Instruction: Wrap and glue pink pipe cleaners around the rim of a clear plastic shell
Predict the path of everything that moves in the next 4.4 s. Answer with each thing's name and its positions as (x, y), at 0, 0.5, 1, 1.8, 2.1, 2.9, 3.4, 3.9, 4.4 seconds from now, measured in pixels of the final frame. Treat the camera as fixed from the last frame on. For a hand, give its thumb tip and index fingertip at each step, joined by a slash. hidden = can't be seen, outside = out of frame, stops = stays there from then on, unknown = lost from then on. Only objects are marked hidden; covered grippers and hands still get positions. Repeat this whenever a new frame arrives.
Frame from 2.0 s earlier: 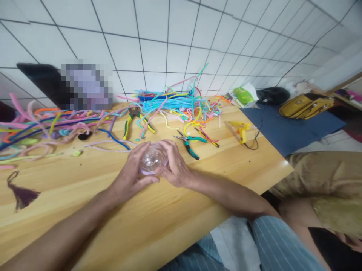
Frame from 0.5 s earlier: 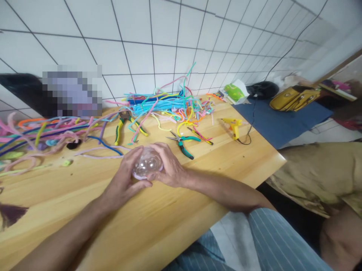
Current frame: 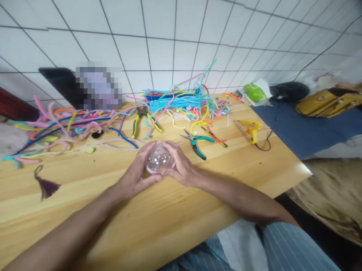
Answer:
left hand: (160, 175)/(154, 143) (161, 175)/(157, 143) (158, 172)/(157, 145) (159, 175)/(152, 142) (162, 178)/(156, 143) (156, 170)/(150, 140) (157, 168)/(154, 139) (147, 162)/(146, 137) (151, 162)/(150, 138)
right hand: (159, 176)/(160, 142) (162, 175)/(160, 141) (155, 180)/(161, 141) (160, 176)/(160, 141) (162, 177)/(160, 141) (171, 158)/(168, 137) (165, 163)/(167, 137) (164, 162)/(165, 139) (165, 157)/(162, 140)

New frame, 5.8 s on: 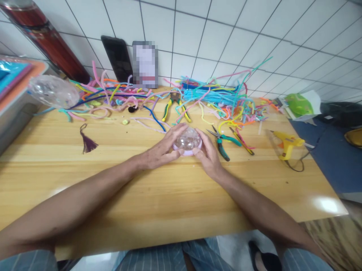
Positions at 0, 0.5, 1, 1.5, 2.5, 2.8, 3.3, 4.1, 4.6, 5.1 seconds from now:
left hand: (182, 154)/(187, 126) (176, 146)/(184, 125) (178, 149)/(184, 123) (188, 158)/(187, 128) (179, 140)/(186, 124) (181, 142)/(187, 123) (185, 150)/(186, 125) (185, 152)/(185, 128) (187, 153)/(184, 127) (184, 155)/(188, 128)

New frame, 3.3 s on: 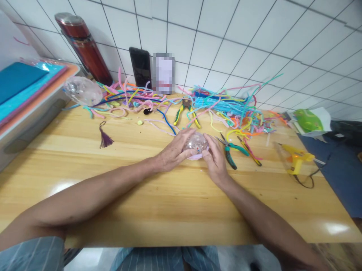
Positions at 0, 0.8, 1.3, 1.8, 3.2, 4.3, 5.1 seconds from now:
left hand: (195, 154)/(198, 130) (194, 155)/(196, 133) (196, 157)/(195, 132) (194, 159)/(199, 133) (195, 160)/(200, 135) (194, 157)/(195, 133) (189, 160)/(198, 136)
right hand: (203, 151)/(202, 134) (203, 153)/(202, 136) (202, 154)/(202, 136) (202, 155)/(201, 136) (202, 154)/(199, 136) (213, 150)/(209, 143) (197, 161)/(201, 139)

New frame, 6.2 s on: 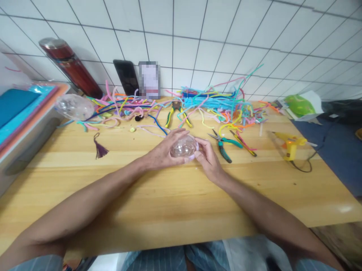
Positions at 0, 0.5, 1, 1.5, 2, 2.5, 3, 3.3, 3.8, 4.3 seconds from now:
clear plastic shell with pink and lilac trim: (184, 148) (188, 145) (182, 135) (185, 142) (186, 144) (185, 145) (188, 146) stops
left hand: (188, 161)/(190, 132) (188, 154)/(187, 131) (170, 119)/(187, 135) (175, 124)/(190, 144) (189, 157)/(184, 128) (187, 155)/(185, 135) (187, 155)/(188, 149) (188, 155)/(189, 150) (189, 156)/(188, 148) (189, 156)/(185, 150)
right hand: (196, 152)/(193, 139) (189, 162)/(202, 131) (192, 161)/(201, 133) (193, 165)/(200, 133) (196, 156)/(204, 134) (193, 157)/(192, 149) stops

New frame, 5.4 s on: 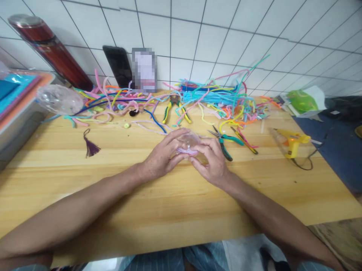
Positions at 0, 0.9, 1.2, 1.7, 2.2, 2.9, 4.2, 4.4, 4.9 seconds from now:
left hand: (187, 155)/(188, 149) (188, 155)/(189, 150) (188, 154)/(188, 149) (187, 153)/(186, 150) (187, 155)/(183, 148) (187, 154)/(181, 148) (184, 152)/(184, 129) stops

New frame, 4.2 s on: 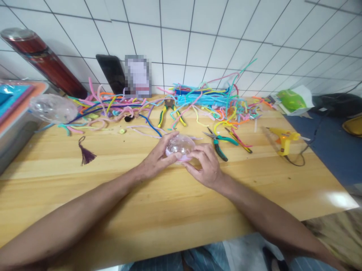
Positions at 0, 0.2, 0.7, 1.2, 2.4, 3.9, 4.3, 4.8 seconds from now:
clear plastic shell with pink and lilac trim: (180, 148) (180, 149) (180, 150) (180, 152) (176, 153) (175, 150) (170, 145) (170, 145)
left hand: (179, 155)/(178, 132) (179, 156)/(178, 133) (180, 158)/(178, 134) (178, 161)/(178, 136) (181, 168)/(176, 136) (178, 165)/(167, 129) (174, 167)/(185, 164) (173, 180)/(172, 182)
right hand: (185, 161)/(185, 156) (185, 161)/(185, 156) (184, 161)/(190, 154) (188, 154)/(186, 138) (184, 162)/(184, 137) (226, 130)/(223, 134) (182, 166)/(193, 180) (176, 181)/(185, 189)

